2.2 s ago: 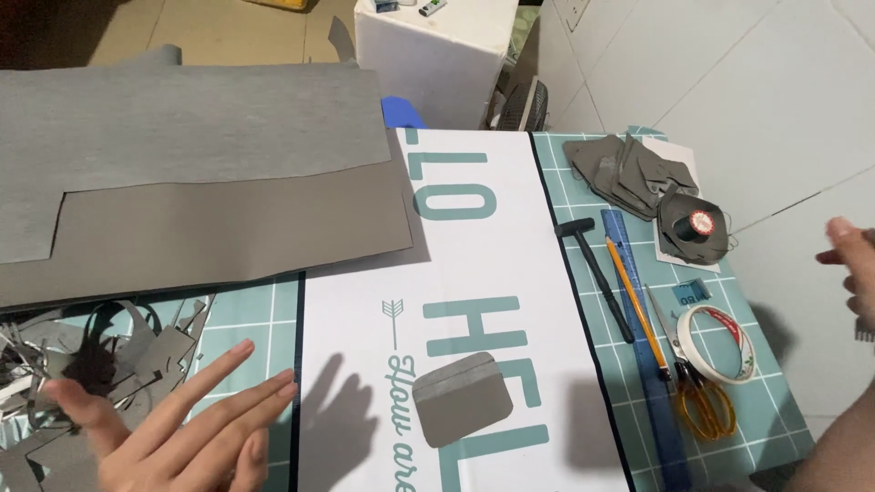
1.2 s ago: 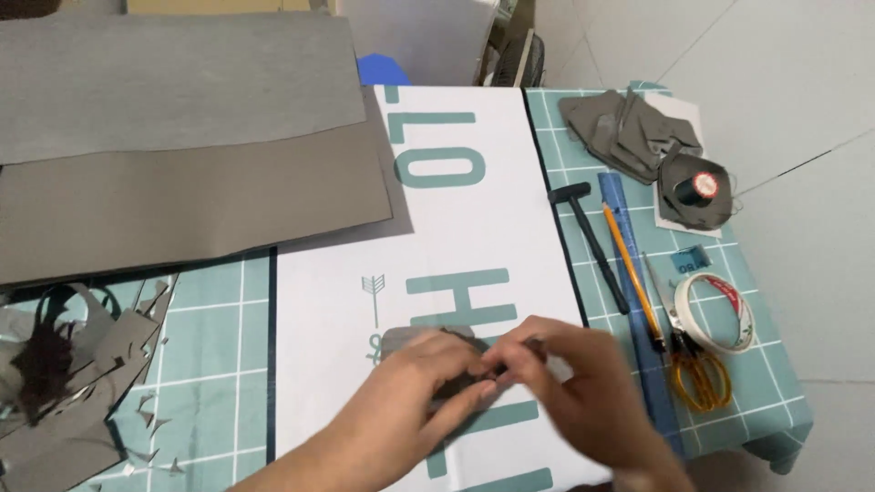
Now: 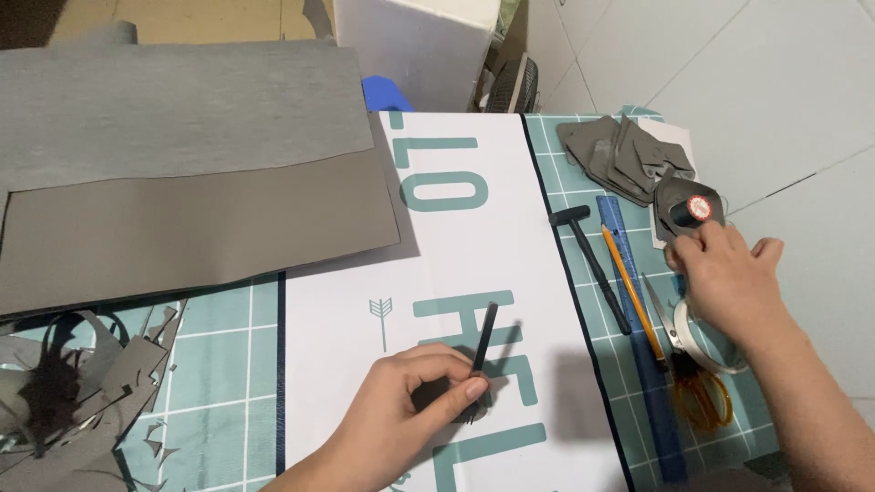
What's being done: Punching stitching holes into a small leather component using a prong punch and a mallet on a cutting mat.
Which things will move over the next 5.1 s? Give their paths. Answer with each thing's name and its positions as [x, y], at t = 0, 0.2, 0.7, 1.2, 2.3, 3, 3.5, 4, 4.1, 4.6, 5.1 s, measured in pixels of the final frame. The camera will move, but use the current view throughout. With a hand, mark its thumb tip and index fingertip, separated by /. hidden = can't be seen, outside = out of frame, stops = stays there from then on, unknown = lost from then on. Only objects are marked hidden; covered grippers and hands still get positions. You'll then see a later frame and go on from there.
small grey rounded leather piece: [451, 396] [450, 394] [444, 397] [445, 380] [431, 352] [433, 347] [434, 348] [435, 347] [436, 347] [435, 349] [440, 356]
metal prong punch: [481, 353] [480, 352] [491, 370] [543, 328] [485, 287] [486, 286] [485, 285] [484, 283] [483, 283] [486, 286] [469, 304]
left hand: [483, 383]/[485, 399] [481, 382]/[482, 399] [489, 400]/[479, 415] [431, 468]/[452, 409] [462, 425]/[457, 371] [464, 420]/[457, 366] [465, 420]/[457, 366] [464, 419]/[458, 365] [464, 419]/[458, 365] [465, 420]/[459, 366] [441, 337]/[450, 296]
right hand: [701, 272]/[680, 268] [659, 239]/[654, 257] [562, 322]/[534, 299] [565, 307]/[543, 319] [492, 265]/[488, 273] [493, 264]/[489, 271] [491, 263]/[488, 271] [490, 262]/[484, 278] [489, 262]/[486, 276] [487, 266]/[488, 279] [469, 306]/[467, 307]

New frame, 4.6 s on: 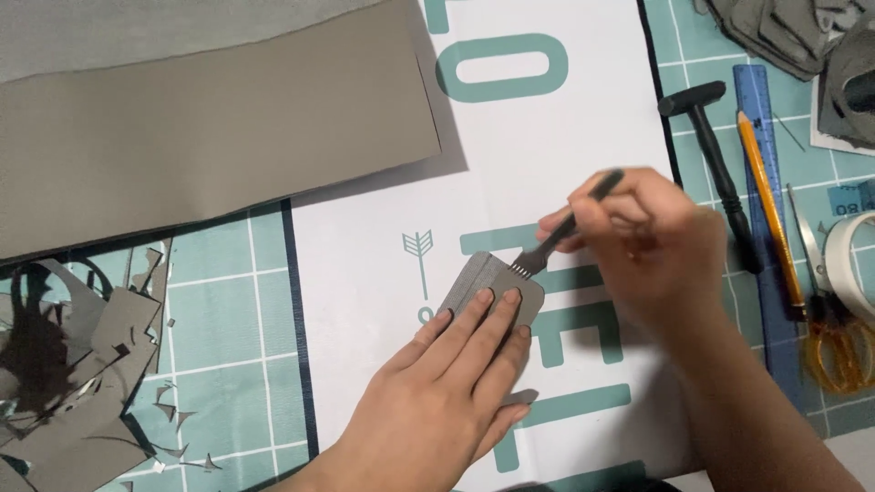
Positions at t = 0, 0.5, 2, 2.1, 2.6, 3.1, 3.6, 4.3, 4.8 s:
small grey rounded leather piece: [487, 299] [495, 315] [500, 297] stops
metal prong punch: [567, 224] [546, 258] [527, 235] [524, 236] [516, 230] [519, 224] stops
black mallet: [719, 172] [719, 172] [713, 228] [680, 271] [703, 293] [664, 300] [686, 287] [729, 269] [702, 270]
left hand: [532, 402]/[524, 332] [503, 306]/[516, 244] [527, 250]/[528, 240] [525, 251]/[527, 241] [515, 246]/[520, 234] [512, 242]/[518, 239] stops
right hand: [574, 195]/[569, 211] [547, 263]/[542, 262] [778, 310]/[730, 302] [743, 339]/[679, 362] [731, 398]/[730, 305] [733, 409]/[719, 337] [786, 398]/[781, 332] [734, 375]/[730, 316] [769, 420]/[798, 325]

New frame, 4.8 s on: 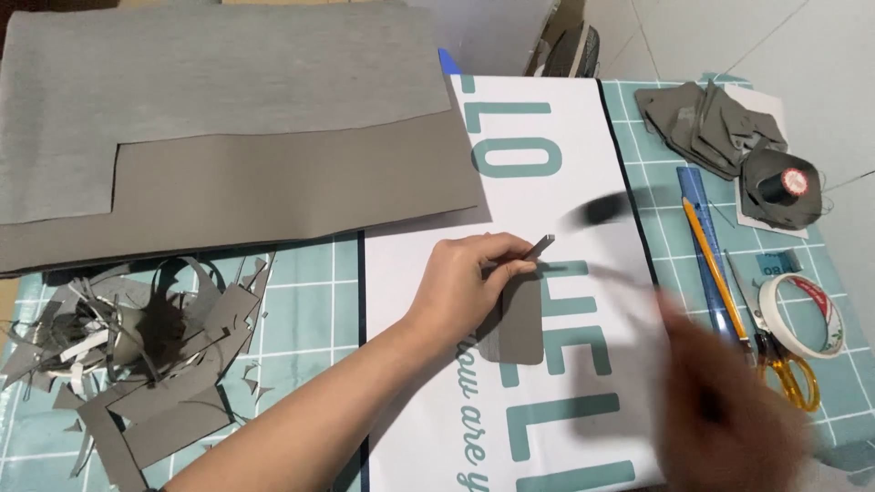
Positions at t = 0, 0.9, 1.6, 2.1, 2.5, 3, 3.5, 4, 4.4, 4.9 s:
black mallet: [651, 276] [658, 278] [619, 280] [667, 275] [670, 269] [671, 272] [655, 271] [669, 277] [700, 275] [780, 284]
right hand: [697, 365]/[706, 305] [677, 342]/[669, 302] [663, 334]/[653, 293] [678, 332]/[670, 293] [697, 332]/[691, 284] [672, 322]/[664, 281] [691, 331]/[681, 280] [712, 345]/[714, 286] [716, 361]/[696, 296] [665, 330]/[659, 288]

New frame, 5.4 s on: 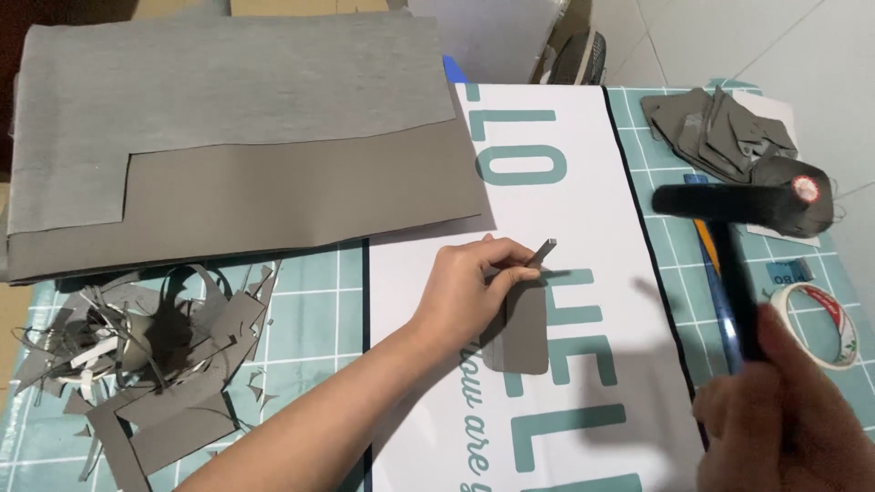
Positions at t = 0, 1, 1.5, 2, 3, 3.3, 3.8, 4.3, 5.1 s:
small grey rounded leather piece: [520, 327] [530, 312] [518, 298] [515, 294] stops
metal prong punch: [535, 258] [543, 249] [548, 236] [554, 223] [548, 229] [549, 227] [547, 225] [548, 226] [550, 232]
black mallet: [738, 284] [635, 183] [585, 195] [602, 173] [589, 192] [592, 188] [593, 179] [586, 185] [580, 202]
left hand: [531, 266]/[534, 265] [512, 297]/[510, 269] [536, 351]/[537, 313] [537, 341]/[533, 307] [531, 331]/[530, 303] stops
right hand: [685, 359]/[688, 301] [535, 246]/[597, 260] [524, 255]/[567, 257] [541, 242]/[582, 237] [530, 249]/[571, 251] [531, 248]/[575, 250] [531, 241]/[573, 247] [531, 243]/[567, 247] [527, 251]/[581, 258]

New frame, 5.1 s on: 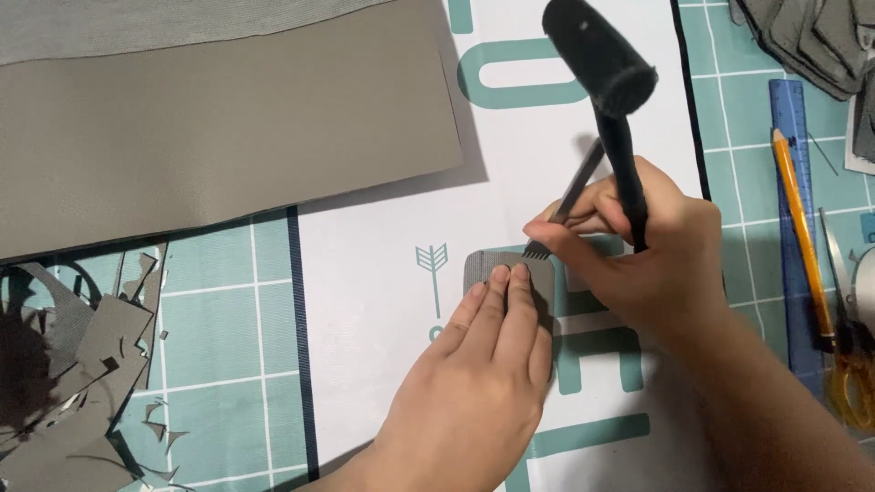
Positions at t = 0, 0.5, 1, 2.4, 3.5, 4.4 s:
small grey rounded leather piece: [510, 306] [511, 304] [515, 305] [523, 336] stops
metal prong punch: [567, 201] [569, 208] [569, 194] [584, 279] [586, 281] [578, 277]
black mallet: [621, 153] [571, 199] [568, 209] [787, 362] [787, 441] [749, 397]
left hand: [531, 352]/[534, 301] [526, 355]/[531, 306] [519, 358]/[535, 311] [576, 290]/[581, 292] [576, 292]/[575, 295] [577, 289]/[574, 292]
right hand: [529, 230]/[615, 245] [541, 233]/[588, 246] [549, 229]/[571, 242] [853, 484]/[815, 358] outside/[856, 455] outside/[828, 430]

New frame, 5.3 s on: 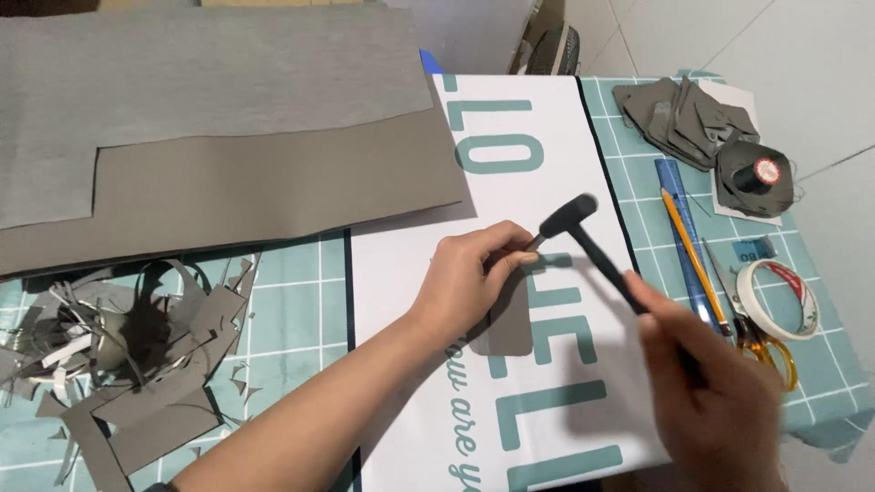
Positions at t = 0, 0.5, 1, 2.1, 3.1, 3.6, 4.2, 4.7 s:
black mallet: [615, 277] [641, 273] [638, 272] [589, 287] [624, 269] [602, 280] [651, 269] [619, 286]
right hand: [664, 330]/[649, 284] [701, 316]/[685, 317] [680, 331]/[681, 283] [653, 332]/[653, 297] [685, 325]/[694, 275] [670, 315]/[657, 286] [691, 315]/[692, 307] [655, 328]/[654, 282]

